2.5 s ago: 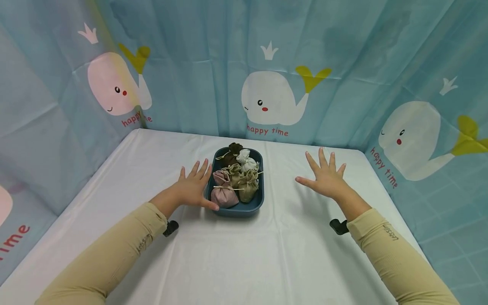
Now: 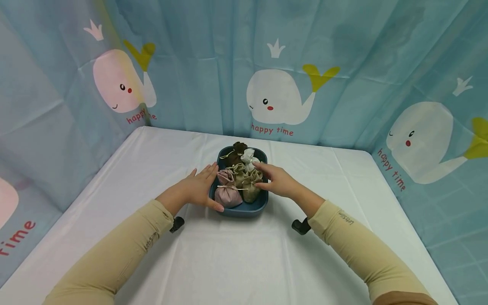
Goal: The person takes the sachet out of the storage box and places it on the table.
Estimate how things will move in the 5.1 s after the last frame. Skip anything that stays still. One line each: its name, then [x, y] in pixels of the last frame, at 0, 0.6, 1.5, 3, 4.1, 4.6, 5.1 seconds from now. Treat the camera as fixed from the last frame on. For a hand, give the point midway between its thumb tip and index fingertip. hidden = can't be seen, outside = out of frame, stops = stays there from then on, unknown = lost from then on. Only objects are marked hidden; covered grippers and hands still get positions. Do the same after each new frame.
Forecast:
khaki drawstring sachet: [252, 189] [252, 191] [255, 184] [288, 167] [296, 173] stops
right hand: [248, 175] [251, 181] [255, 171] [291, 155] [299, 162] [300, 159] [302, 155]

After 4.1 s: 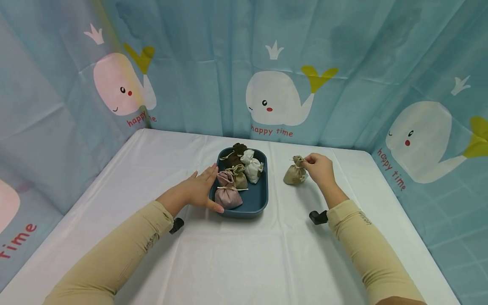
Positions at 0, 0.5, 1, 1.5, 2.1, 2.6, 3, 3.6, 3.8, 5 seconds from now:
right hand: [299, 163] [300, 160] [301, 155] [298, 149] [268, 153] [244, 166] [231, 176] [223, 180] [222, 180] [228, 182]

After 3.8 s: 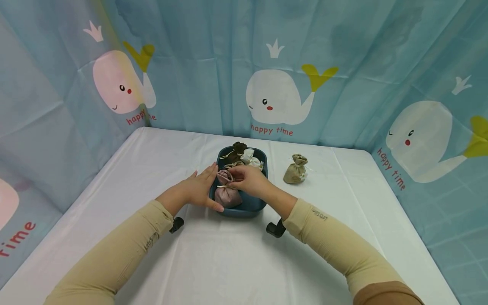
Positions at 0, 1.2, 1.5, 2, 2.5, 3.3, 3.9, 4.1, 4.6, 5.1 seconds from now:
pink drawstring sachet: [227, 192] [229, 192] [230, 191] [235, 187] [247, 178] [277, 165] [301, 167] [308, 168] [316, 173] [315, 179]
right hand: [222, 179] [228, 181] [229, 181] [237, 174] [250, 164] [285, 149] [312, 152] [318, 154] [325, 160] [323, 166]

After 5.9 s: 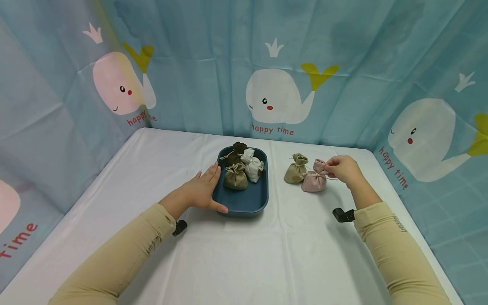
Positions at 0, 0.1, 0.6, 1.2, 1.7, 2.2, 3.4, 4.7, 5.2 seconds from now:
right hand: [323, 167] [322, 167] [322, 161] [321, 155] [308, 151] [286, 149] [244, 155] [235, 169] [235, 168]

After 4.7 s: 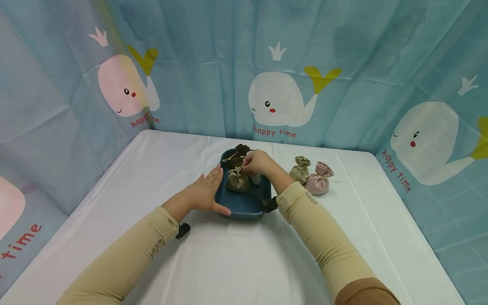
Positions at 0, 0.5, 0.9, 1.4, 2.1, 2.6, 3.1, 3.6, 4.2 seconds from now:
khaki drawstring sachet: [238, 180] [239, 180] [239, 179] [242, 176] [253, 167] [275, 162] [288, 165] [293, 172] [294, 181]
right hand: [238, 171] [238, 170] [239, 167] [242, 163] [256, 152] [280, 149] [294, 153] [298, 160] [300, 169]

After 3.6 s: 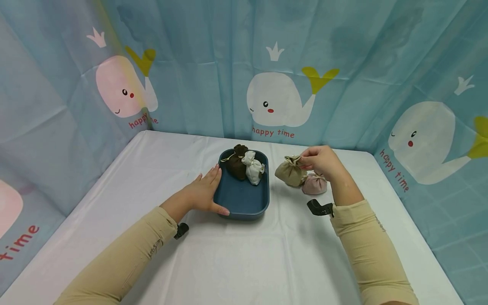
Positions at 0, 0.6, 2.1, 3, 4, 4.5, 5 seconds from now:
khaki drawstring sachet: [291, 172] [292, 180] [290, 185] [288, 184] [288, 184] [288, 184] hidden
right hand: [296, 159] [298, 169] [300, 171] [296, 159] [266, 151] [253, 149] [251, 149]

